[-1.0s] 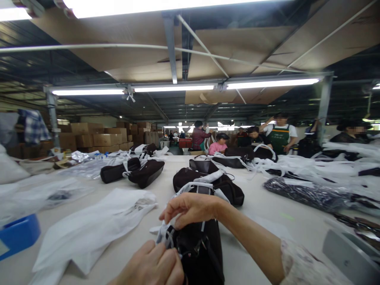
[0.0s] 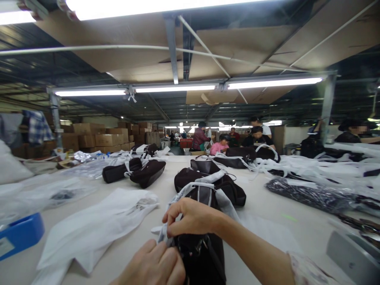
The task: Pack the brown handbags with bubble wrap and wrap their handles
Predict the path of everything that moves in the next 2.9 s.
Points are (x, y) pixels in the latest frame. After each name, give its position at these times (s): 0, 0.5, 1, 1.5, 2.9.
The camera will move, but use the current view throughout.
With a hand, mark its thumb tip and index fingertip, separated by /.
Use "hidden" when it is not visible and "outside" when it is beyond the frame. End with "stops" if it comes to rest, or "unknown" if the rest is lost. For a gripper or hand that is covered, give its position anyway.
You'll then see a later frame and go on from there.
dark brown handbag with wrapped handles: (201, 239) (201, 241) (201, 238) (201, 236) (191, 247)
left hand: (181, 266)/(177, 268) (175, 260)/(177, 261) (177, 260)/(178, 257) unknown

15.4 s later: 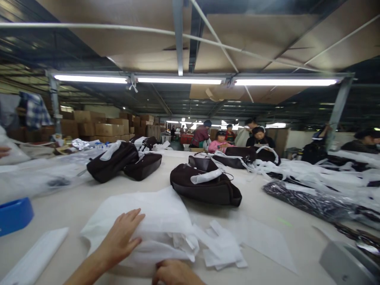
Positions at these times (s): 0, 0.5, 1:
left hand: (135, 236)/(145, 216) (145, 228)/(157, 216) (151, 194)/(151, 200)
right hand: outside (192, 246)/(186, 228) (175, 226)/(168, 213)

